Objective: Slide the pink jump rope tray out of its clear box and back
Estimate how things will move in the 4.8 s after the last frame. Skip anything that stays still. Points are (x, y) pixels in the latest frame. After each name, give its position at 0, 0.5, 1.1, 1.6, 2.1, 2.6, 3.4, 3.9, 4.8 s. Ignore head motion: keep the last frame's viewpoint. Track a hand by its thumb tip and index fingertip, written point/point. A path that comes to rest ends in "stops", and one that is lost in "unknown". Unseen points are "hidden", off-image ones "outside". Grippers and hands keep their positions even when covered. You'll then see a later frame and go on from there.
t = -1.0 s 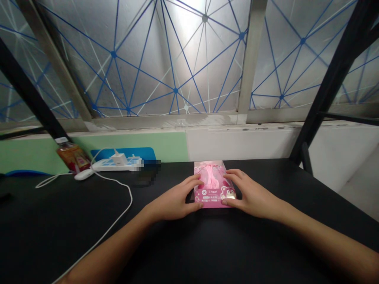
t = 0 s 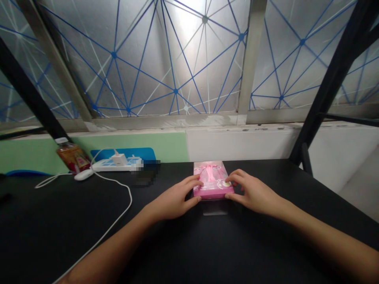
left hand: (201, 198)/(206, 186) (195, 194)/(203, 186) (194, 194)/(203, 187) (195, 194)/(203, 187) (194, 195)/(203, 187) (198, 196)/(202, 187) (196, 193)/(198, 185) (192, 195)/(198, 185) (195, 192)/(198, 186)
right hand: (229, 195)/(227, 185) (232, 193)/(226, 187) (228, 193)/(223, 191) (226, 213)/(222, 199) (227, 209)/(223, 198) (228, 193)/(224, 187) (226, 193)/(221, 183) (229, 193)/(221, 183) (225, 189)/(222, 186)

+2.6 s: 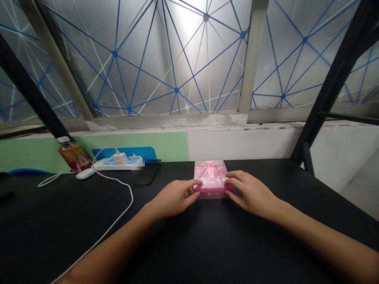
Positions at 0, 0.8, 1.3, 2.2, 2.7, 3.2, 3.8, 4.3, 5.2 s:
pink jump rope: (211, 173) (211, 173) (211, 173) (211, 173) (209, 180) (211, 181) (210, 199) (208, 220) (218, 213)
pink and white cardboard tray: (211, 181) (211, 181) (209, 183) (208, 183) (211, 195) (212, 203) (212, 224) (211, 247) (219, 239)
clear plastic box: (211, 178) (210, 178) (209, 178) (208, 178) (208, 176) (211, 175) (214, 167) (206, 167) (209, 165)
left hand: (199, 195)/(203, 186) (197, 192)/(199, 184) (193, 193)/(199, 184) (196, 191)/(199, 185) (196, 189)/(198, 185) (198, 187)/(198, 184) (203, 175)/(201, 170) (194, 175)/(194, 167) (202, 203)/(202, 195)
right hand: (229, 192)/(225, 186) (227, 193)/(222, 182) (230, 192)/(222, 182) (226, 188)/(223, 185) (228, 217)/(216, 192) (229, 239)/(214, 242) unknown

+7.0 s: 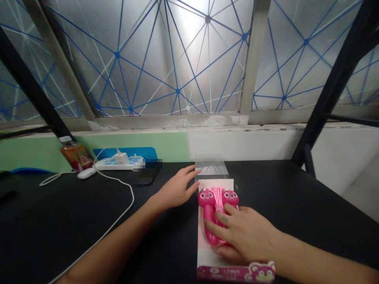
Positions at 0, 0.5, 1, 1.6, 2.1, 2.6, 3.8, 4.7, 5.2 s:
pink jump rope: (219, 212) (215, 217) (215, 200) (218, 194) (217, 186) (214, 184) (213, 179) stops
pink and white cardboard tray: (223, 234) (219, 241) (219, 221) (220, 219) (217, 208) (215, 200) (214, 192) stops
clear plastic box: (211, 168) (208, 172) (214, 178) (216, 178) (216, 178) (214, 182) stops
left hand: (199, 184)/(202, 173) (194, 185)/(198, 179) (199, 194)/(204, 190) (200, 193)/(206, 190) (201, 195)/(208, 185) (202, 194)/(206, 194) (197, 204)/(201, 196) (194, 206)/(201, 194) (198, 207)/(202, 193)
right hand: (215, 248)/(205, 222) (214, 260)/(204, 233) (213, 224)/(207, 198) outside/(209, 260) (222, 264)/(207, 231) (232, 212)/(220, 195) (235, 202)/(230, 197) (237, 205)/(232, 194) (234, 205)/(231, 196)

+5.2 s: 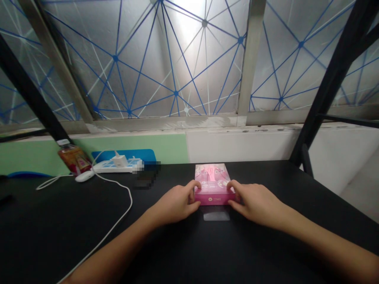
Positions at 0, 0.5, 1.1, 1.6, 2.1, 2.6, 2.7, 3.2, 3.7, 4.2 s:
right hand: (234, 202)/(230, 193) (236, 199)/(231, 194) (232, 201)/(225, 202) (230, 223)/(226, 204) (230, 201)/(229, 200) (231, 198)/(222, 192) (231, 198)/(224, 193) (230, 197)/(224, 196) (230, 198)/(225, 198) (233, 198)/(222, 196)

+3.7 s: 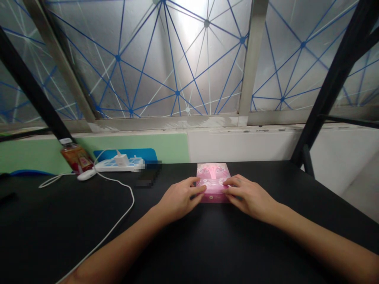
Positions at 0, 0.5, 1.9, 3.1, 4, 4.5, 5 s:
pink jump rope: (213, 175) (213, 175) (214, 182) hidden (218, 218) stops
pink and white cardboard tray: (214, 185) (214, 185) (213, 196) hidden (220, 242) stops
clear plastic box: (214, 181) (213, 182) (214, 177) (212, 171) stops
left hand: (201, 196)/(207, 190) (199, 196)/(206, 189) (202, 190)/(207, 183) (200, 179)/(201, 172) (203, 208)/(205, 196) stops
right hand: (229, 197)/(224, 197) (232, 197)/(222, 195) (228, 230)/(215, 213) unknown

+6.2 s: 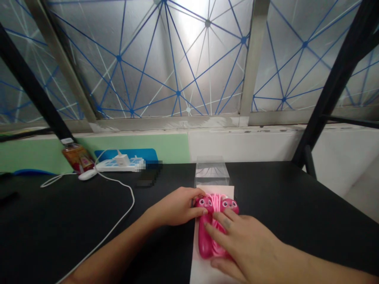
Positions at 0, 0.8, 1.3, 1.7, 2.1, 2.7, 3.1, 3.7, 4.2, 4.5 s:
pink jump rope: (218, 223) (217, 223) (217, 222) (217, 214) (214, 201) (217, 197) (216, 191) (213, 189) (211, 185) (211, 183)
pink and white cardboard tray: (219, 247) (219, 246) (220, 247) (222, 241) (219, 220) (218, 223) (216, 212) (213, 205) (213, 200) (213, 196)
clear plastic box: (212, 171) (212, 172) (210, 174) (211, 176) (213, 181) (215, 180) (215, 182) (214, 183) stops
left hand: (206, 212)/(208, 199) (198, 188)/(202, 180) (198, 189)/(198, 183) (195, 191)/(200, 187) (197, 199)/(204, 195) (198, 195)/(209, 188) (199, 198)/(210, 193) (198, 197)/(208, 193) (200, 215)/(205, 193) (200, 213)/(206, 193)
right hand: (212, 260)/(205, 225) (219, 267)/(207, 239) (217, 270)/(207, 239) (216, 250)/(207, 226) (212, 222)/(209, 196) outside/(214, 262) (221, 262)/(209, 233) (232, 247)/(213, 226) (226, 208)/(221, 185) (227, 204)/(222, 184)

